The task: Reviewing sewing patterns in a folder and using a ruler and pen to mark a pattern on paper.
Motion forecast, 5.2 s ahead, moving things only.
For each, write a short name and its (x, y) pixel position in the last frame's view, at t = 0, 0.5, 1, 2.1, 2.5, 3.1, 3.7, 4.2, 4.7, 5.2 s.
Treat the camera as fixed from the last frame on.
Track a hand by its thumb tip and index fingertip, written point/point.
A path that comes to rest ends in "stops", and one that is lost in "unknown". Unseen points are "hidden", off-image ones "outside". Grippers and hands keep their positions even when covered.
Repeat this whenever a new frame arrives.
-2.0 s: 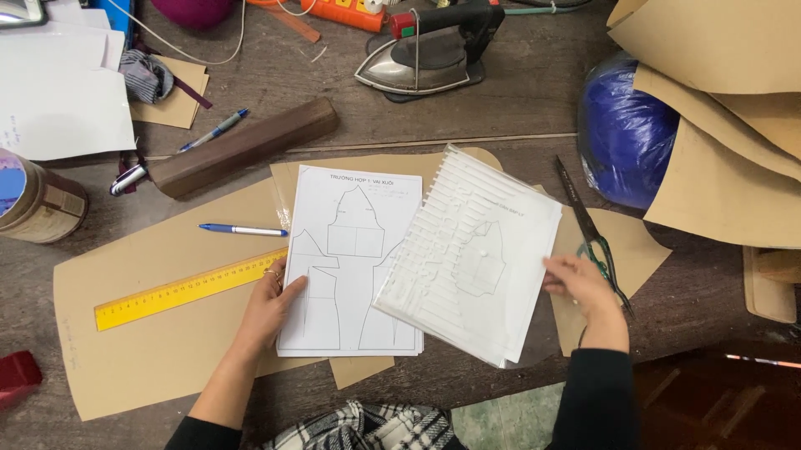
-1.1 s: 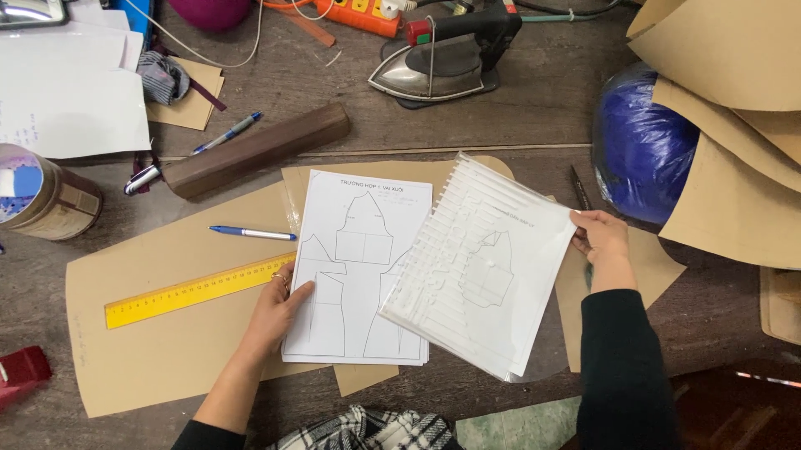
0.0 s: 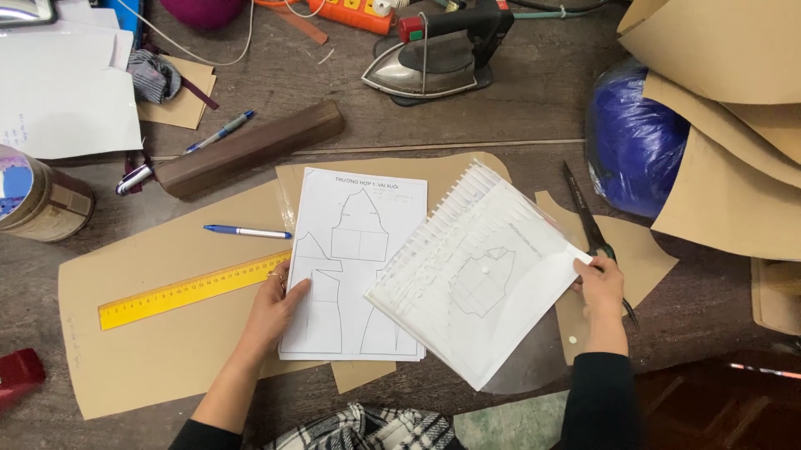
clear plastic document folder: (477, 275) (479, 277) (485, 277) (472, 280) (469, 280) (467, 281) (463, 280) (457, 284) (442, 289) (522, 271)
sheaf of printed sleeve pattern sheets: (483, 280) (482, 279) (496, 281) (479, 281) (531, 308) (590, 334) (558, 303) (531, 297) (528, 286) (610, 234)
left hand: (310, 282)/(297, 260) (370, 276)/(369, 261) (393, 273)/(391, 279) (389, 274)/(387, 283) (390, 274)/(386, 286) (386, 287)/(387, 286) (387, 285)/(386, 286) (392, 294)/(391, 286) (402, 318)/(408, 291) (455, 311)/(458, 284)
right hand: (575, 258)/(587, 260) (537, 302)/(538, 291) (555, 300)/(555, 296) (530, 298)/(529, 293) (586, 316)/(585, 310) (642, 356)/(646, 344) (598, 329)/(605, 318) (574, 314)/(579, 304) (577, 310)/(580, 300) (659, 255)/(669, 239)

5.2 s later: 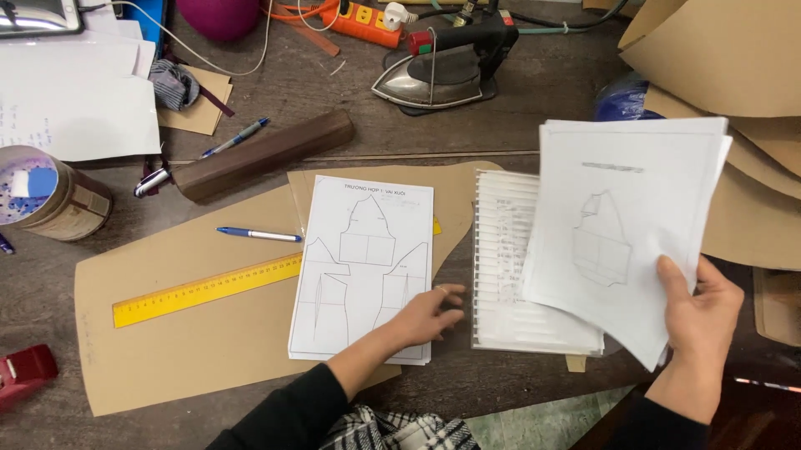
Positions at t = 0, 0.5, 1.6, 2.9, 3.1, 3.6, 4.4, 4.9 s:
sheaf of printed sleeve pattern sheets: (613, 240) (418, 251) (385, 263) (384, 285) (367, 286) stops
handwritten notes sheet: hidden hidden hidden (454, 224) (446, 239) (444, 246) (515, 250) (543, 261)
left hand: (461, 315)/(464, 289) (330, 246)/(344, 260) (339, 304)/(315, 264) (347, 279)/(339, 265) (338, 274)/(326, 278) (336, 279)/(329, 280) stops
right hand: (662, 261)/(671, 246) (485, 248)/(487, 239) (439, 289)/(450, 289) (442, 315)/(443, 297) (441, 297)/(438, 294) (461, 283)/(472, 274) (556, 283)/(564, 272) (585, 284)/(594, 279)

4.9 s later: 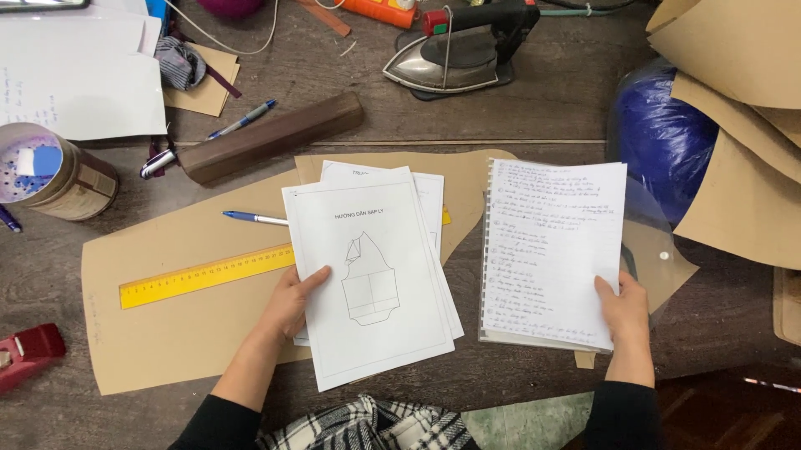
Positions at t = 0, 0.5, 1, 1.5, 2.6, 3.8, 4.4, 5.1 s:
sheaf of printed sleeve pattern sheets: (372, 279) (371, 278) (374, 278) (441, 230) (387, 246) (378, 244) stops
left hand: (337, 266)/(332, 263) (339, 267)/(332, 262) (346, 271)/(341, 267) (371, 251)/(366, 242) (350, 245)/(343, 257) (430, 278)/(402, 263) stops
right hand: (597, 279)/(607, 274) (596, 272)/(621, 262) (439, 266)/(462, 241) (488, 234)/(498, 214) (425, 274)/(426, 273) (435, 260)/(416, 244) stops

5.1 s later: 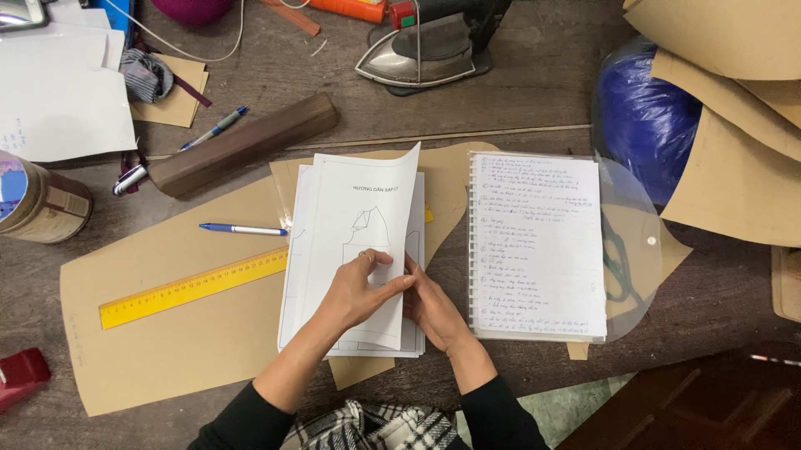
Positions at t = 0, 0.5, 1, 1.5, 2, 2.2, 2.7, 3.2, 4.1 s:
sheaf of printed sleeve pattern sheets: (360, 247) (372, 249) (376, 247) (366, 250) (365, 250) (366, 251) (371, 248) stops
right hand: (418, 263)/(401, 249) (431, 255)/(405, 256) (436, 246)/(407, 257) (430, 266)/(410, 271) (430, 271)/(403, 276) (431, 272)/(406, 274) (430, 263)/(401, 267) stops

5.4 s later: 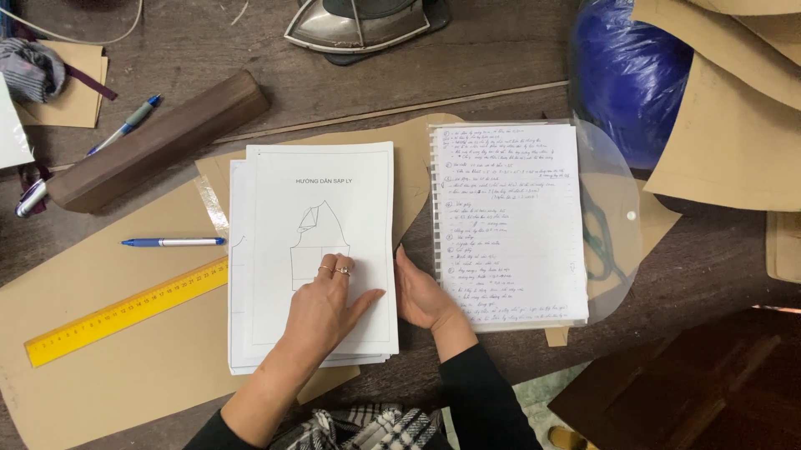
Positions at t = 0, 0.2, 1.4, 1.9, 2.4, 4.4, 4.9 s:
left hand: (378, 291)/(349, 271) (378, 296)/(347, 273) (401, 302)/(350, 276) (394, 301)/(350, 281) (387, 300)/(350, 285) outside outside
right hand: (395, 247)/(360, 248) (393, 247)/(359, 247) (384, 264)/(363, 258) (384, 266)/(365, 255) (392, 259)/(366, 257) unknown

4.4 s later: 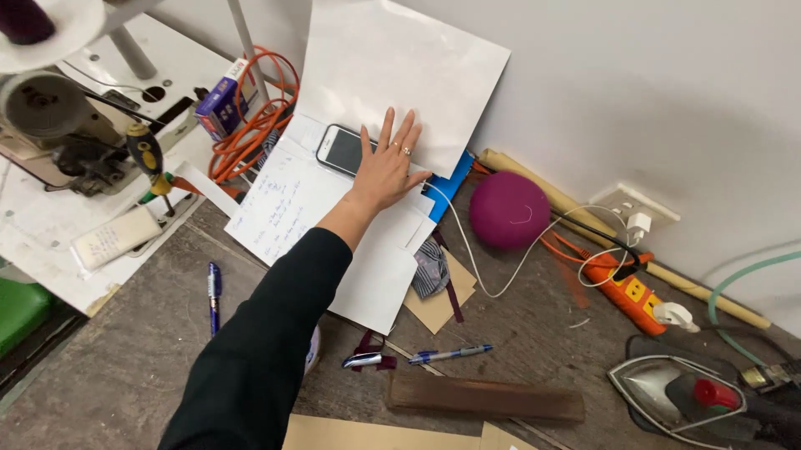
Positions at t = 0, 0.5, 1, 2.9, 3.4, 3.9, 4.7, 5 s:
left hand: (431, 171)/(419, 126) (440, 152)/(430, 99) (472, 287)/(479, 237) unknown

